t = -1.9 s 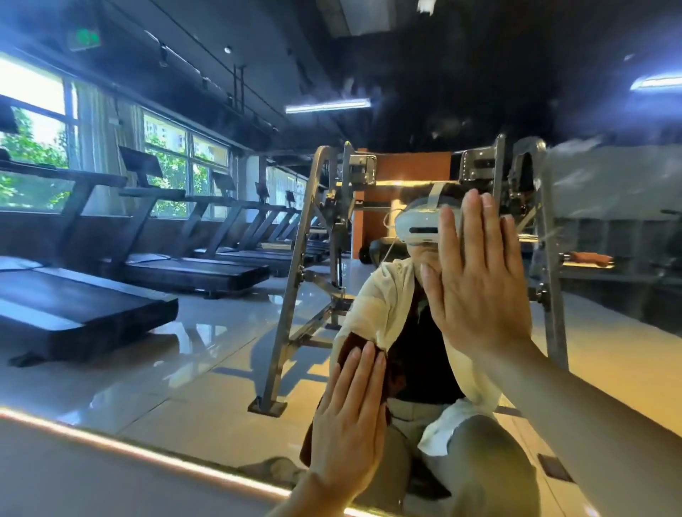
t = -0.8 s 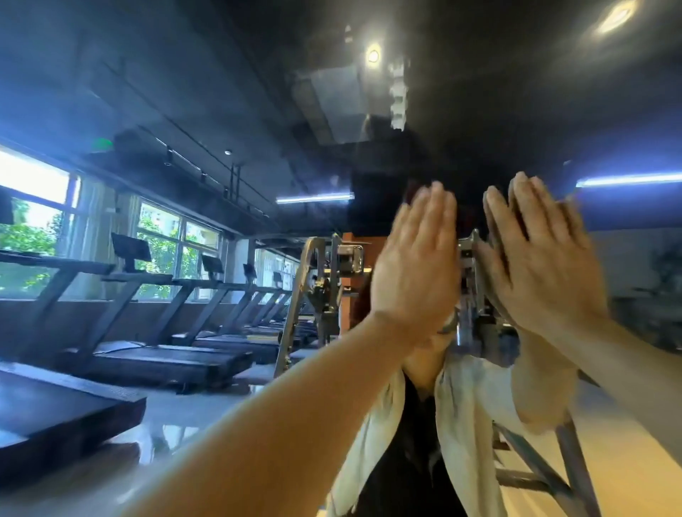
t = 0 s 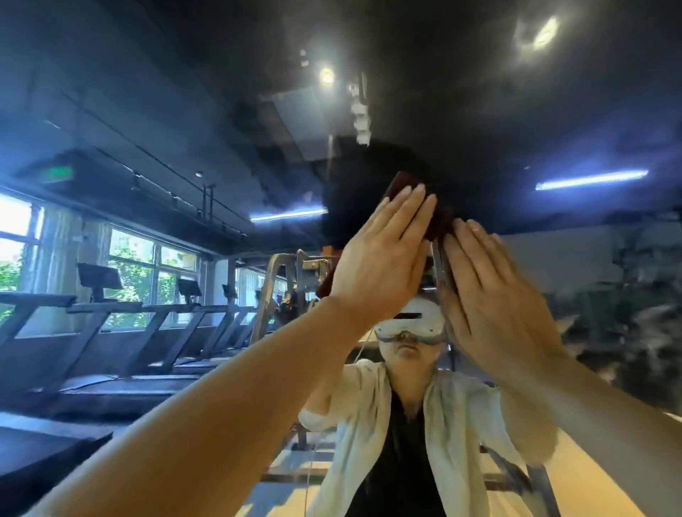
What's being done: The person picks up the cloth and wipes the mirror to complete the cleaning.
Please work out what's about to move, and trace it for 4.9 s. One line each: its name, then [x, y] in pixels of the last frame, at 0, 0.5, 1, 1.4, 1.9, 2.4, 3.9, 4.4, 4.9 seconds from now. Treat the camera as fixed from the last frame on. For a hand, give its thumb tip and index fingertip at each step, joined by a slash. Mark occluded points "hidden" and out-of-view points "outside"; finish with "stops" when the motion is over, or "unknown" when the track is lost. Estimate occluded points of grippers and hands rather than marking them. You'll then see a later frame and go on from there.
dark red cloth: [392, 229] [372, 279] [384, 315] [392, 508] [317, 384] outside [275, 403] [283, 275] [253, 301]
left hand: [424, 238]/[425, 199] [402, 277]/[389, 241] [416, 316]/[400, 273] [436, 513]/[432, 450] [337, 395]/[315, 348] outside [298, 404]/[279, 355] [300, 269]/[280, 230] [261, 284]/[232, 247]
right hand: [443, 279]/[453, 235] [418, 324]/[441, 271] [432, 397]/[437, 356] [449, 495]/[445, 469] [401, 488]/[413, 424] outside [420, 415]/[413, 353] [410, 322]/[428, 263] [406, 323]/[427, 265]

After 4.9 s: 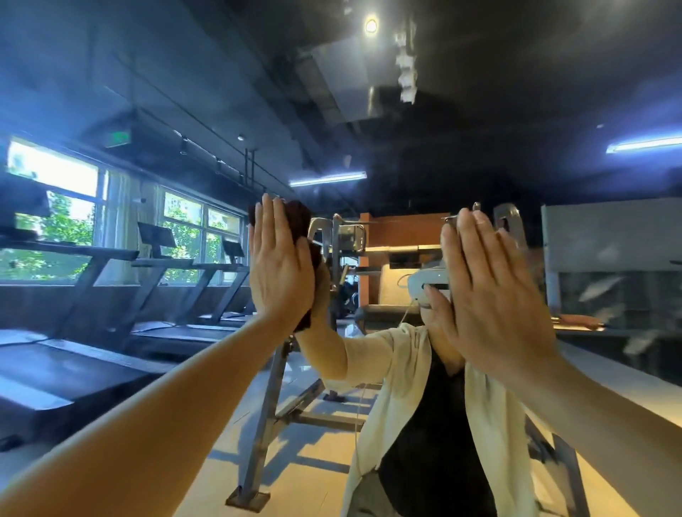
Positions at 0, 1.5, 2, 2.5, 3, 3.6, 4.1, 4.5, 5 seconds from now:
dark red cloth: [288, 250] [509, 427] outside [471, 421] [462, 364] [354, 446] [511, 229] [627, 285] [646, 493]
left hand: [295, 235]/[269, 199] [538, 448]/[519, 387] outside [502, 422]/[463, 366] [495, 374]/[463, 325] [359, 410]/[320, 373] [548, 215]/[500, 175] [671, 292]/[633, 237] [681, 505]/[638, 439]
right hand: [431, 276]/[458, 221] [566, 416]/[581, 350] outside/[539, 457] outside/[530, 442] [528, 343]/[540, 275] [525, 346]/[540, 279] [628, 342]/[592, 287] outside outside

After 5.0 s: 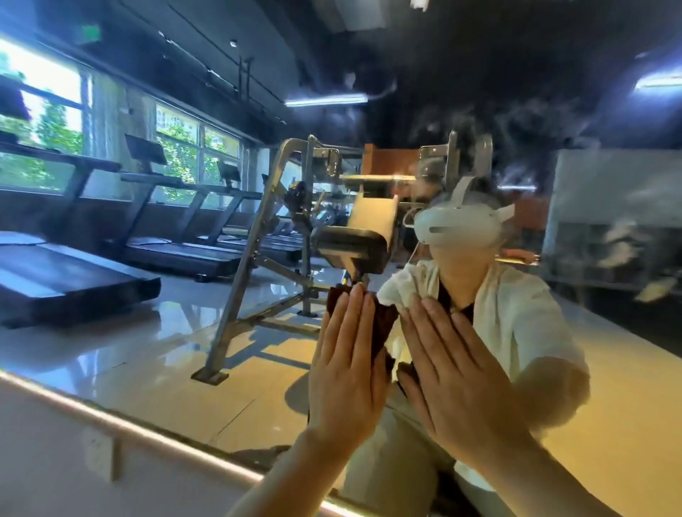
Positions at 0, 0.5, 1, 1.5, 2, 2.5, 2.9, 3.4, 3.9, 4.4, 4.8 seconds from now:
dark red cloth: [356, 333] [340, 445] [329, 173] [336, 156] [322, 141] [493, 17] outside [514, 95] [501, 112] [436, 316] [413, 460]
left hand: [379, 342]/[365, 297] [364, 448]/[341, 402] [340, 145]/[303, 114] [351, 149]/[331, 111] [335, 127]/[321, 84] [527, 25]/outside outside [543, 115]/[554, 59] [524, 131]/[523, 75] [463, 335]/[459, 285] [435, 483]/[429, 431]
right hand: [400, 359]/[410, 303] [395, 367]/[405, 308] [467, 234]/[492, 170] [464, 241]/[491, 175] [486, 214]/[516, 153] [538, 71]/outside [580, 35]/outside [568, 158]/[613, 88] [548, 199]/[598, 137] [486, 338]/[515, 282] [471, 388]/[495, 335]

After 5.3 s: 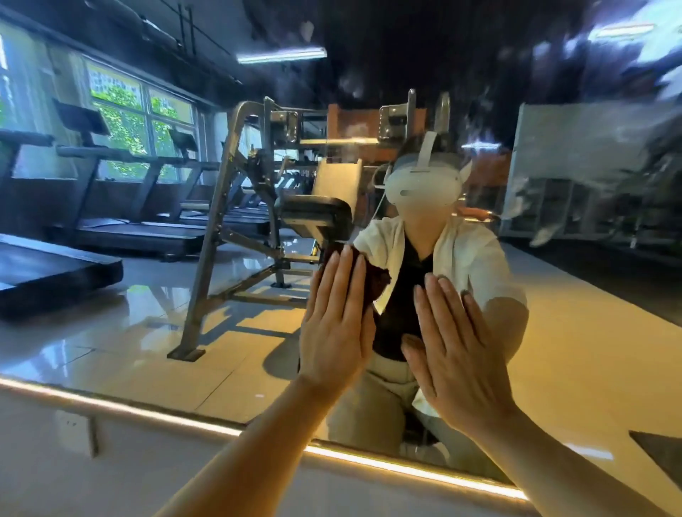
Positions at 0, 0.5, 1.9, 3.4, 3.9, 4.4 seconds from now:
dark red cloth: [347, 290] [365, 23] [248, 57] [480, 267] [442, 397] [474, 120]
left hand: [368, 297]/[355, 256] [376, 16]/outside [257, 20]/outside [501, 284]/[502, 233] [462, 421]/[474, 366] [505, 124]/[496, 59]
right hand: [408, 331]/[422, 282] [409, 108]/[445, 44] [486, 83]/[542, 13] [529, 264]/[547, 207] [498, 373]/[503, 317] [532, 157]/[555, 89]

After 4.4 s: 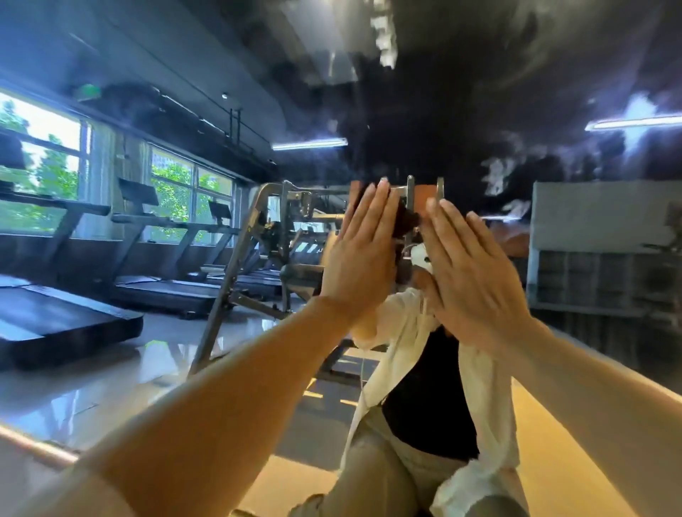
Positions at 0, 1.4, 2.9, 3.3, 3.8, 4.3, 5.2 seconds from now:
dark red cloth: [373, 232] [403, 239] [288, 112] [512, 20] [550, 91] [554, 163] [505, 148]
left hand: [394, 237]/[387, 191] [282, 210]/[292, 204] [253, 187]/[248, 166] [417, 138]/[414, 114] [448, 193]/[445, 148] [491, 230]/[484, 173] [449, 288]/[442, 227]
right hand: [417, 261]/[433, 212] [362, 249]/[364, 209] [266, 119]/[266, 78] [483, 26]/outside [523, 87]/[555, 45] [523, 166]/[552, 120] [483, 152]/[494, 108]

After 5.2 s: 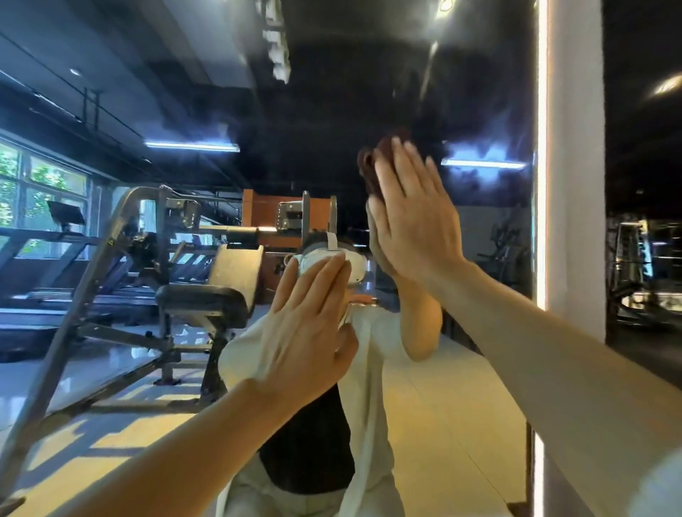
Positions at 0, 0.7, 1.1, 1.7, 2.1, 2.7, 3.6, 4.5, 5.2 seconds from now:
dark red cloth: [396, 190] [421, 271] [364, 425] outside [301, 425] outside outside outside [511, 409]
left hand: [350, 325]/[343, 263] [333, 399]/[323, 332] [308, 427]/[296, 364] [276, 516]/[276, 434] outside/[218, 498] outside outside outside [415, 487]/[422, 428]
right hand: [378, 192]/[386, 151] [397, 276]/[411, 239] [327, 440]/[326, 391] outside/[317, 498] [273, 441]/[281, 393] outside outside outside/[442, 498] [484, 405]/[492, 366]

